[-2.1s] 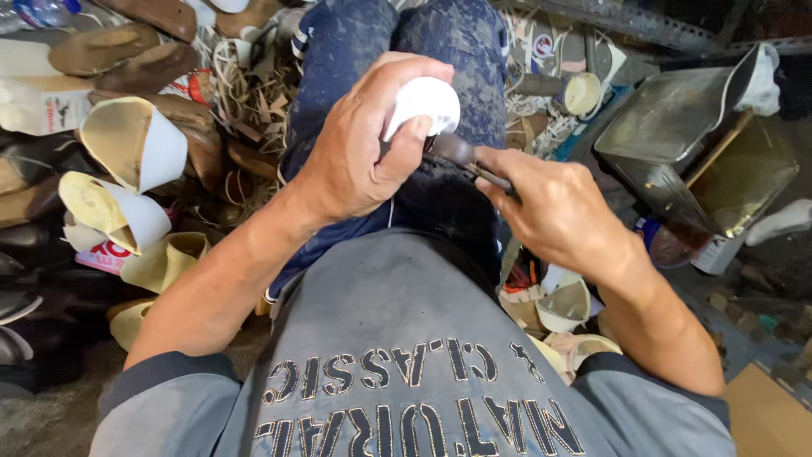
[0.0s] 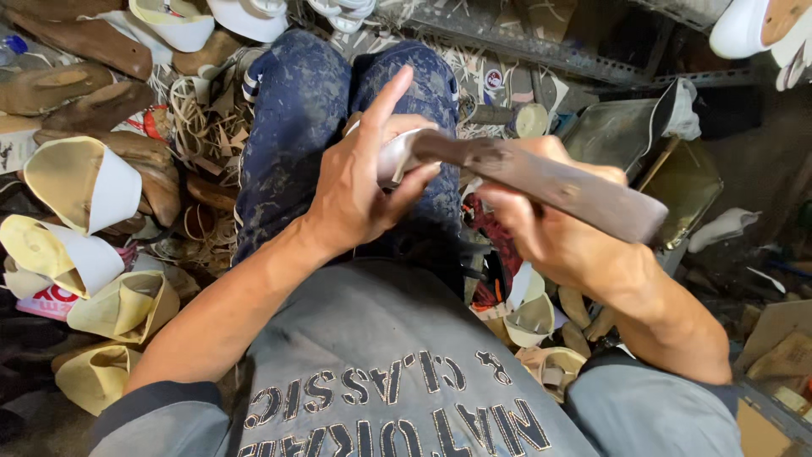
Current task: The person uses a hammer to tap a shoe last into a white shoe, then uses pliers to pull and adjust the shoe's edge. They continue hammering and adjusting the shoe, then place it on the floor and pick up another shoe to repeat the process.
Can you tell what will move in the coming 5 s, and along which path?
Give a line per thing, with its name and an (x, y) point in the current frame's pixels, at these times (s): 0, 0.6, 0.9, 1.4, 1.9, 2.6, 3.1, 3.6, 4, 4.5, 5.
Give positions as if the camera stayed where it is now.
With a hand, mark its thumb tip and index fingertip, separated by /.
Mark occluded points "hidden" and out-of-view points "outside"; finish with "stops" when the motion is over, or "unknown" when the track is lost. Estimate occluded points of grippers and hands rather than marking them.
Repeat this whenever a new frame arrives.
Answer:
white shoe on a wooden last: (396, 155) (394, 144) (379, 154) (384, 144) (377, 147) (300, 161) (297, 157) (303, 161) (296, 155) (334, 219) (371, 219)
cobbler's hammer with wooden handle: (527, 178) (555, 119) (519, 122) (526, 137) (531, 124) (380, 157) (382, 146) (371, 148) (373, 141) (487, 193) (480, 272)
left hand: (435, 165)/(400, 75) (422, 158)/(378, 61) (418, 161)/(374, 67) (417, 158)/(370, 59) (405, 160)/(357, 62) (279, 138)/(245, 92) (276, 132)/(240, 90) (287, 134)/(243, 89) (277, 130)/(240, 87) (372, 253)/(348, 169) (394, 245)/(369, 159)
right hand: (500, 187)/(497, 163) (497, 151)/(499, 166) (500, 137)/(526, 180) (495, 159)/(523, 198) (494, 150)/(501, 181) (350, 179)/(361, 160) (342, 165)/(357, 147) (326, 162)/(343, 164) (360, 159)/(364, 154) (472, 205)/(463, 184) (468, 284)/(462, 259)

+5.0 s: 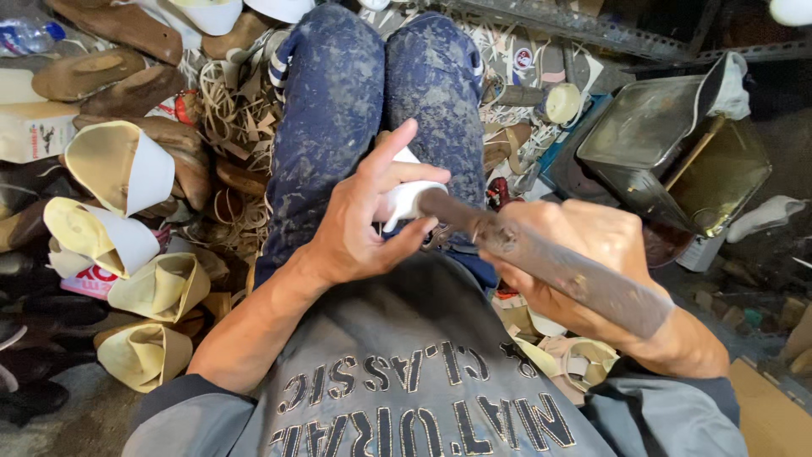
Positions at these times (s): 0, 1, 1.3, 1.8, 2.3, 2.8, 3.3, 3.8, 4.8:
white shoe on a wooden last: (406, 194) (394, 190) (388, 181) (377, 178) (395, 171) (398, 173) (399, 174) (373, 166) (372, 152)
cobbler's hammer with wooden handle: (520, 248) (508, 211) (519, 197) (535, 192) (572, 176) (500, 174) (498, 146) (521, 156) (499, 152)
left hand: (428, 222)/(405, 130) (428, 211)/(399, 118) (417, 204)/(384, 112) (402, 196)/(367, 102) (414, 185)/(386, 88) (426, 186)/(395, 89) (425, 186)/(398, 92) (395, 176)/(362, 80) (380, 159)/(346, 54)
right hand: (508, 259)/(500, 235) (485, 216)/(481, 202) (496, 207)/(496, 193) (510, 201)/(506, 202) (528, 186)/(524, 188) (467, 186)/(501, 167) (464, 165)/(473, 128) (484, 174)/(489, 186) (466, 164)/(467, 149)

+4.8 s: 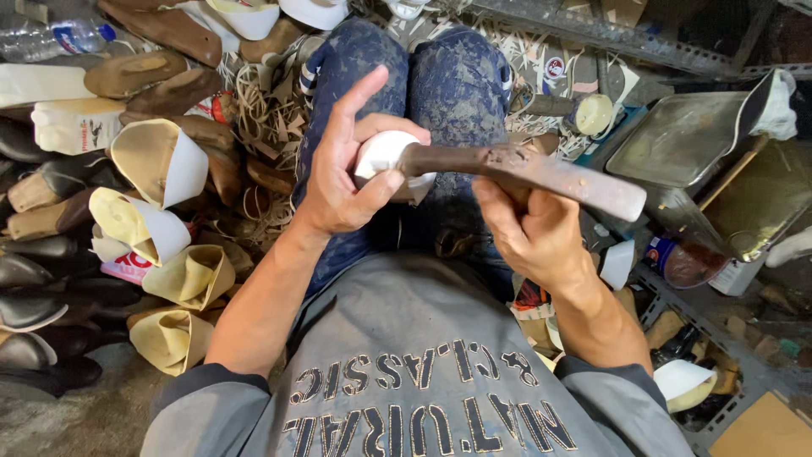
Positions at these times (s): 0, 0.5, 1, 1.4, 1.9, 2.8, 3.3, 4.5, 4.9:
white shoe on a wooden last: (393, 165) (409, 129) (403, 141) (414, 169) (409, 155) (418, 149) (389, 161) (392, 144) (407, 154)
cobbler's hammer with wooden handle: (520, 169) (619, 132) (517, 105) (654, 61) (723, 13) hidden hidden outside outside
dark metal pliers: (491, 253) (491, 253) (491, 253) (491, 253) (491, 253) (491, 253) (491, 253) (517, 231) (504, 206)
left hand: (401, 172)/(374, 71) (395, 62)/(434, 48) (372, 43)/(429, 64) (427, 168)/(422, 110) (503, 244)/(507, 192) (396, 191)/(384, 145) (344, 129)/(416, 119) (384, 212)/(418, 210) (400, 140)/(374, 121)
right hand: (487, 179)/(488, 164) (541, 139)/(528, 136) (485, 127)/(480, 144) (604, 65)/(615, 37) (669, 27)/outside unknown

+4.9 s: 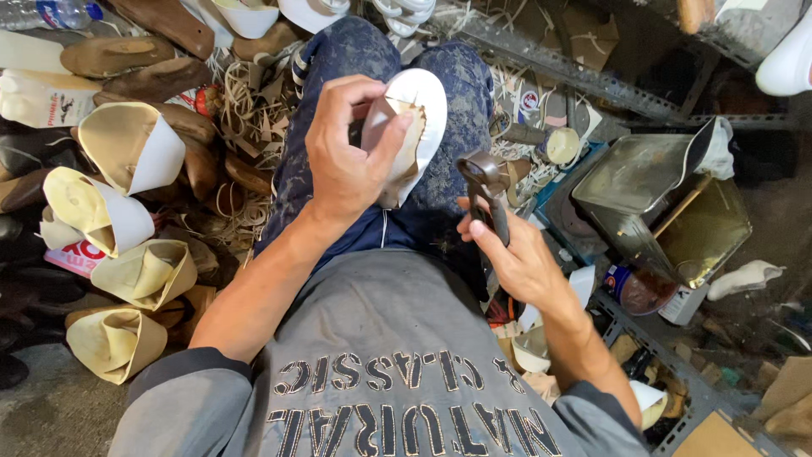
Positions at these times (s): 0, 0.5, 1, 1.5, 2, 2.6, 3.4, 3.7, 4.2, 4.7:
white shoe on a wooden last: (406, 137) (440, 144) (440, 145) (447, 151) (444, 157) (405, 170) (396, 173) (287, 190) (333, 267) (349, 268)
dark metal pliers: (490, 201) (488, 174) (503, 192) (498, 178) (514, 223) (468, 242) (466, 237) (465, 224) (467, 234) (465, 233)
left hand: (405, 116)/(382, 96) (425, 132)/(423, 135) (432, 172)/(445, 106) (441, 186)/(460, 117) (448, 184)/(453, 127) (412, 251)/(416, 212) (393, 245)/(396, 218) (203, 156)/(248, 51) (284, 190)/(388, 145) (293, 172)/(402, 165)
right hand: (476, 225)/(461, 219) (497, 194)/(476, 192) (512, 217)/(486, 208) (520, 204)/(509, 218) (528, 256)/(539, 259) (452, 258)/(452, 247) (445, 258)/(451, 243) (453, 245)/(458, 240) stops

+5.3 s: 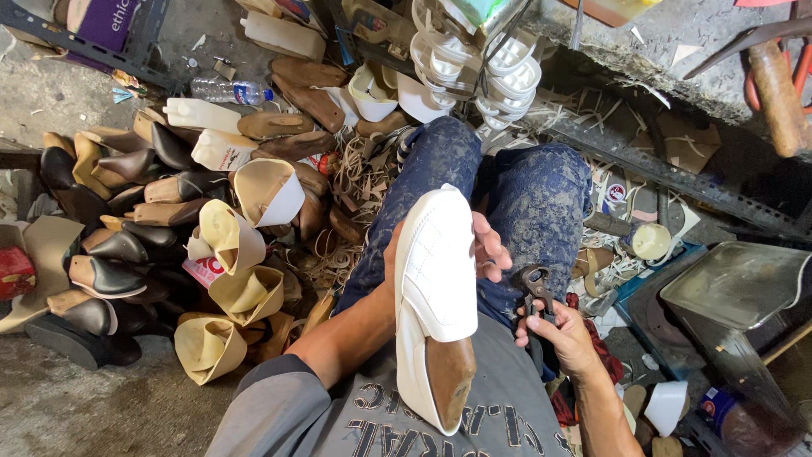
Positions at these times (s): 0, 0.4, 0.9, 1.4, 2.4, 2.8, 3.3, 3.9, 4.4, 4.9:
white shoe on a wooden last: (435, 302) (487, 230) (532, 214) (527, 215) (521, 204) (521, 199) (525, 210) (524, 205) (529, 216) (528, 226)
dark metal pliers: (538, 305) (608, 330) (560, 268) (579, 257) (565, 292) (552, 249) (566, 259) (535, 288) (557, 279) (569, 282)
left hand: (405, 224)/(483, 227) (505, 229)/(478, 192) (532, 221)/(541, 188) (526, 241)/(544, 188) (523, 217)/(529, 170) (510, 208)/(529, 174) (512, 234)/(540, 186) (522, 224)/(537, 190) (531, 233)/(553, 206) (523, 246)/(539, 191)
right hand: (527, 319)/(533, 315) (596, 344)/(582, 326) (558, 285)/(542, 274) (591, 277)/(580, 299) (576, 312)/(577, 291) (557, 269)/(538, 273) (569, 280)/(570, 287) (543, 310)/(515, 300) (560, 300)/(526, 278) (565, 309)/(567, 333)

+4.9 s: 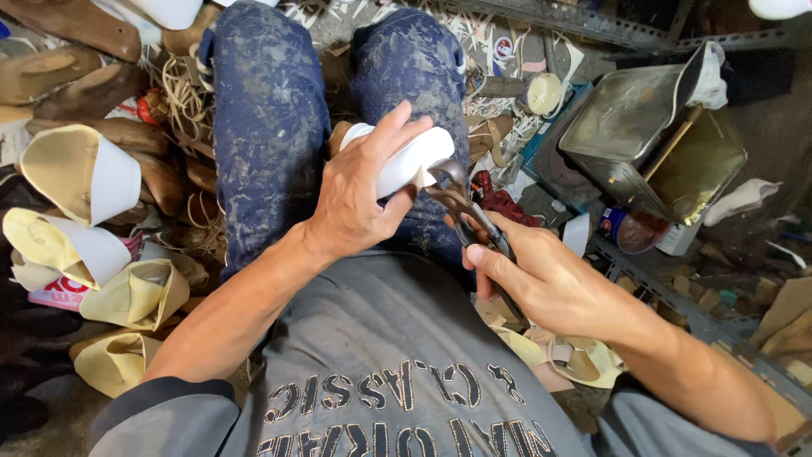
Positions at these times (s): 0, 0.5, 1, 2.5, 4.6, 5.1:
white shoe on a wooden last: (403, 157) (383, 137) (380, 134) (369, 143) (389, 147) (392, 147)
cobbler's hammer with wooden handle: outside outside outside outside outside (553, 120)
dark metal pliers: (467, 213) (437, 191) (428, 188) (421, 183) (431, 244) (431, 244)
left hand: (407, 180)/(400, 110) (389, 168)/(400, 101) (384, 168)/(394, 95) (363, 145)/(375, 101) (429, 146)/(400, 68) (428, 145)/(397, 63)
right hand: (469, 250)/(478, 271) (442, 229)/(444, 248) (439, 223)/(432, 224) (442, 208)/(427, 172) outside (520, 140)/(517, 143)

